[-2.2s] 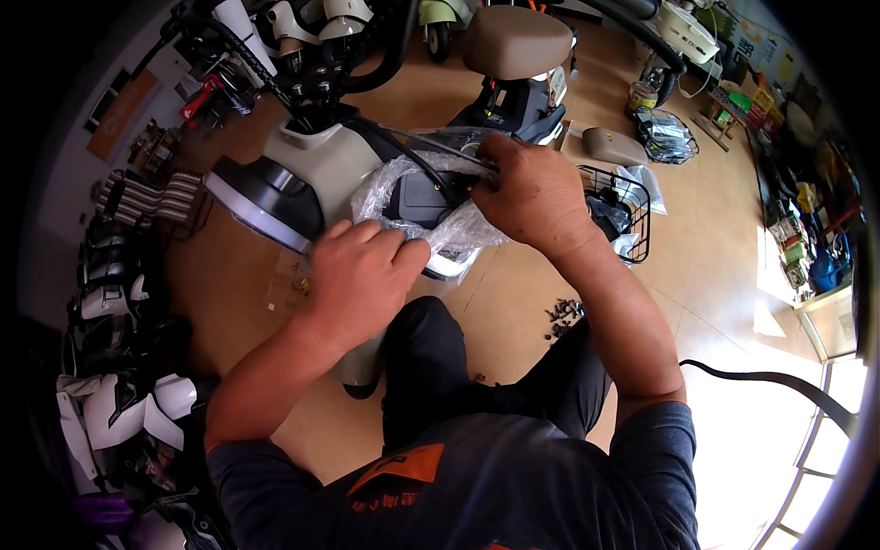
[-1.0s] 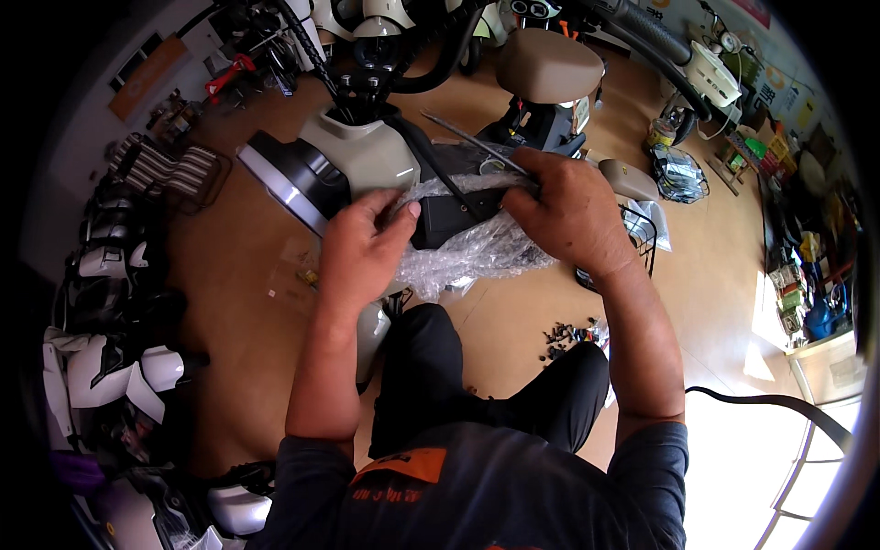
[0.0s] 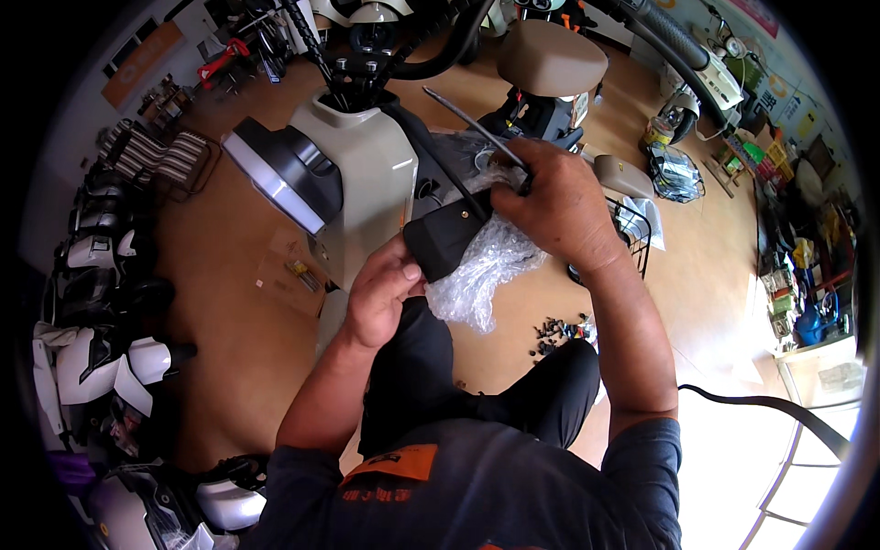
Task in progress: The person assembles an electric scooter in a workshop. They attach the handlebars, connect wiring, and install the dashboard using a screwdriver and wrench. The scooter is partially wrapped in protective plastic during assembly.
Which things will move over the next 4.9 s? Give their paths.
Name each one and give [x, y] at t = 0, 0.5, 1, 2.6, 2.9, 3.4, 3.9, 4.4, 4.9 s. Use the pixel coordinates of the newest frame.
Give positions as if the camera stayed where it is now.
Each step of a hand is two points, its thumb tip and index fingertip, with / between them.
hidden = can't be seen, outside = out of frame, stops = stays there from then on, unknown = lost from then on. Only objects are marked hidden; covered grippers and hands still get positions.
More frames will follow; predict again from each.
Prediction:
black dashboard display unit: [451, 236] [436, 234] [429, 254] [443, 251] [442, 253] [442, 253] [445, 251] [446, 250] [445, 259]
clear bubble wrap bag: [484, 264] [503, 215] [508, 197] [485, 367] stops
screwdriver with worn yellow handle: [517, 159] [596, 270] [557, 276] [506, 162] [483, 177] [487, 178] [515, 166] [508, 163] [467, 173]
left hand: [418, 261]/[445, 227] [437, 242]/[451, 213] [387, 233]/[407, 213] [393, 232]/[406, 211] [389, 233]/[404, 216] [392, 239]/[401, 216] [399, 255]/[396, 222] [400, 255]/[397, 221] [399, 253]/[407, 219]
right hand: [502, 187]/[502, 156] [523, 265]/[549, 260] [516, 275]/[531, 275] [452, 195]/[461, 184] [457, 203]/[467, 186] [472, 192]/[470, 166] [487, 182]/[484, 159] [472, 187]/[473, 175] [453, 205]/[456, 194]

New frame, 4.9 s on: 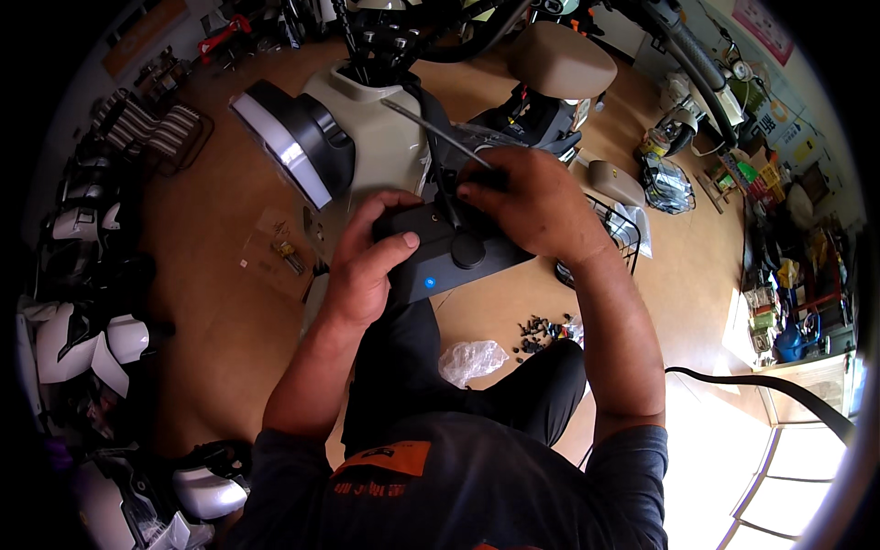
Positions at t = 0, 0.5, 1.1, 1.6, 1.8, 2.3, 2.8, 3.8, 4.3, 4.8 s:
black dashboard display unit: [454, 247] [457, 245] [453, 249] [458, 246] [465, 242] [472, 241] [461, 253] [478, 226] [473, 231] [457, 230]
screwdriver with worn yellow handle: [484, 162] [465, 157] [448, 158] [464, 157] [467, 160] [500, 158] [484, 167] [567, 205] [563, 209] [636, 233]
small black mounting clamp: hidden [448, 193] [440, 180] [439, 183] [436, 193] [439, 182] [440, 183] [413, 197] [413, 193] [401, 177]
left hand: [408, 237]/[417, 203] [411, 240]/[425, 196] [390, 237]/[413, 181] [401, 230]/[424, 188] [422, 203]/[444, 194] [443, 194]/[447, 190] [447, 201]/[443, 195] [445, 194]/[439, 186] [445, 192]/[441, 185] [405, 190]/[402, 186]
right hand: [467, 193]/[470, 182] [470, 192]/[476, 184] [456, 195]/[456, 183] [465, 187]/[455, 166] [468, 180]/[454, 156] [493, 180]/[489, 157] [468, 189]/[479, 150] [517, 205]/[540, 180] [515, 211]/[539, 189] [623, 224]/[612, 214]

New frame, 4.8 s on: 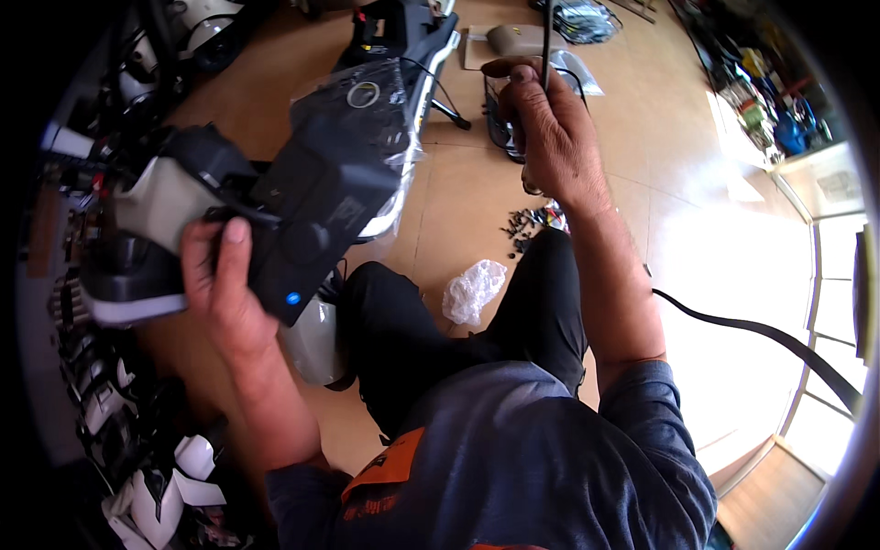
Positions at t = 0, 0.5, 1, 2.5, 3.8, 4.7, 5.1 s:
black dashboard display unit: [314, 217] [205, 236] [171, 179] [324, 218] [325, 218] [324, 218] [327, 210]
screwdriver with worn yellow handle: [545, 82] [560, 239] [510, 212] [359, 156] [352, 158] [361, 167] [372, 145]
small black mounting clamp: [220, 217] hidden hidden [269, 215] stops
left hand: [229, 227]/[229, 222] [165, 246]/[164, 228] [158, 270]/[148, 236] [285, 190]/[278, 182] stops
right hand: [516, 81]/[502, 76] [560, 243]/[562, 245] [512, 216]/[509, 213] [337, 174]/[324, 152] [339, 167]/[319, 148] [336, 168]/[328, 145] [341, 159]/[332, 137]

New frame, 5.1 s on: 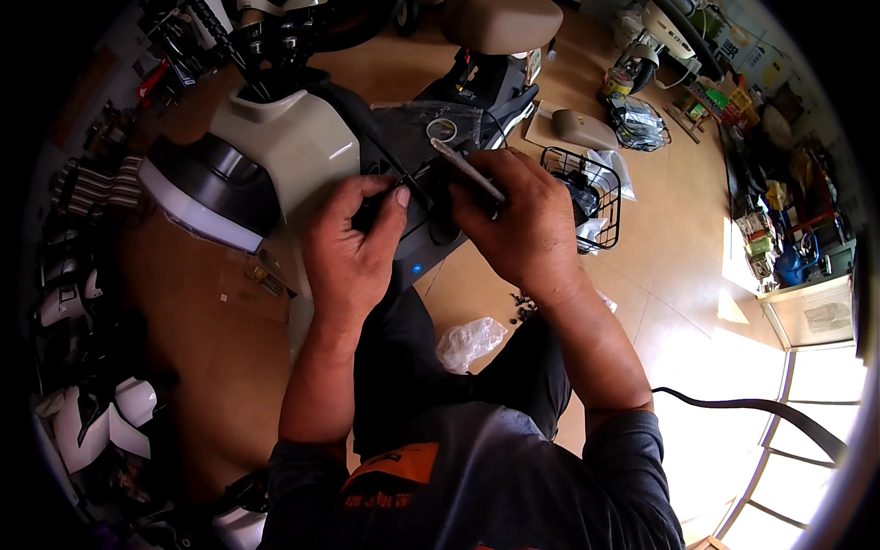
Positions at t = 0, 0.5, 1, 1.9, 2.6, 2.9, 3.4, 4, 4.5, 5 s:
black dashboard display unit: [432, 231] [430, 229] [430, 232] [430, 235] [428, 235] [428, 236] [431, 232] [433, 232] [447, 221] [447, 215]
screwdriver with worn yellow handle: [495, 195] [481, 197] [480, 193] [464, 195] [473, 197] [474, 200] [474, 177] [474, 192] [576, 161] [522, 252]
right hand: [463, 195]/[466, 173] [455, 198]/[458, 179] [458, 196]/[458, 176] [453, 196]/[456, 179] [450, 199]/[454, 180] [455, 200]/[455, 179] [451, 188]/[463, 173] [446, 188]/[459, 175] [573, 178]/[588, 104] [525, 199]/[517, 154]

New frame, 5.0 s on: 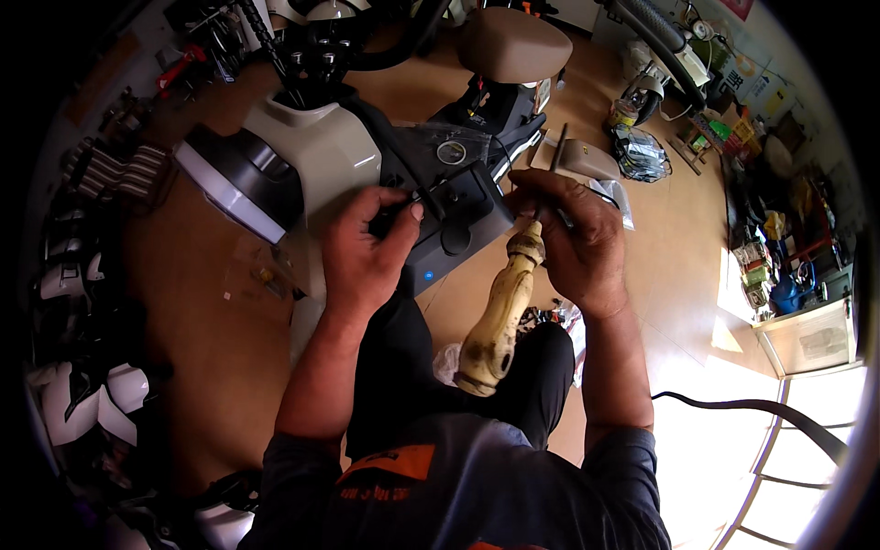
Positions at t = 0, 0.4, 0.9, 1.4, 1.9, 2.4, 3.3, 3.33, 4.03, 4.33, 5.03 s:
black dashboard display unit: [454, 228] [457, 230] [457, 229] [454, 231] [455, 230] [451, 233] [459, 238] [453, 235] [456, 233] [442, 240] [409, 219]
screwdriver with worn yellow handle: [520, 264] [613, 140] [602, 167] [590, 196] [586, 169] [582, 154] [594, 185] [593, 187] [598, 176] [568, 183] [547, 282]
small black mounting clamp: [386, 219] [389, 218] [388, 218] [386, 218] [389, 218] [386, 218] [408, 214] [405, 213] [405, 219] [394, 220] [355, 185]
left hand: [417, 208]/[410, 203] [417, 209]/[409, 205] [416, 208]/[409, 203] [416, 208]/[409, 202] [417, 208]/[411, 200] [416, 205]/[409, 200] [426, 205]/[421, 197] [427, 204]/[422, 197] [425, 210]/[419, 201] [417, 210]/[411, 202] [373, 198]/[368, 187]
right hand: [525, 217]/[520, 176] [529, 178]/[521, 162] [507, 188]/[502, 173] [512, 196]/[496, 184] [499, 188]/[497, 181] [477, 186]/[479, 166] [500, 182]/[482, 170] [501, 184]/[480, 176] [497, 188]/[482, 180] [480, 188]/[468, 180] [538, 288]/[534, 291]

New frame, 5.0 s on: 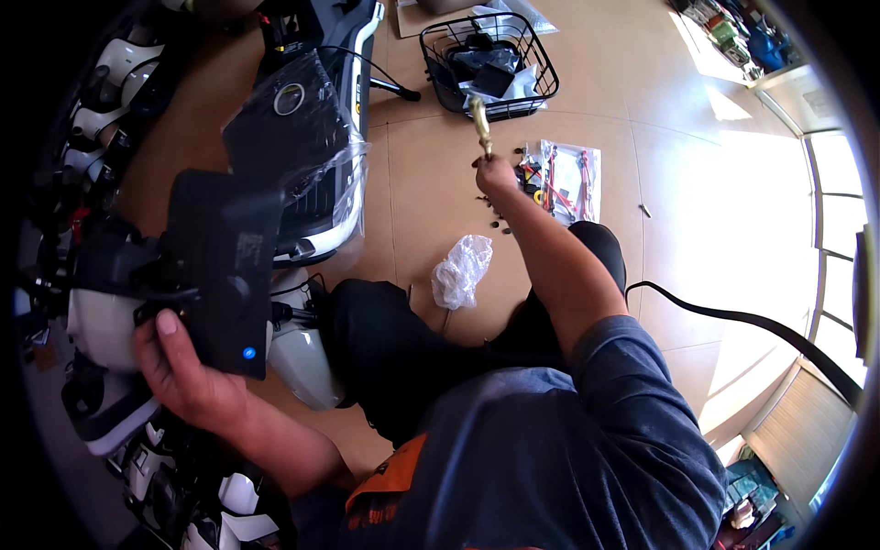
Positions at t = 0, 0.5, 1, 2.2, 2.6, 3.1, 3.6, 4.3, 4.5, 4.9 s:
black dashboard display unit: [223, 269] [179, 340] [135, 295] [186, 365] [251, 268] [263, 285] [256, 297] [250, 291] [255, 291] [251, 303]
screwdriver with worn yellow handle: [485, 143] [454, 189] [452, 207] [477, 176] [470, 96] [222, 280] [209, 313] [210, 326] stops
small black mounting clamp: [149, 315] hidden hidden hidden [179, 308] hidden hidden hidden hidden hidden
left hand: [165, 309]/[167, 289] [156, 356]/[135, 349] [181, 355]/[132, 353] [153, 379]/[132, 361] [190, 319]/[191, 305] [209, 289]/[198, 273] [205, 282]/[195, 267] [199, 285]/[199, 270] [200, 281]/[201, 268] [194, 285]/[199, 275]
right hand: [479, 157]/[479, 161] [473, 203]/[468, 198] [471, 216]/[471, 212] [487, 197]/[490, 193] [452, 132]/[455, 129] [259, 268]/[215, 248] [232, 273]/[201, 269] [227, 281]/[218, 269] [232, 267]/[207, 270] [227, 282]/[205, 275]

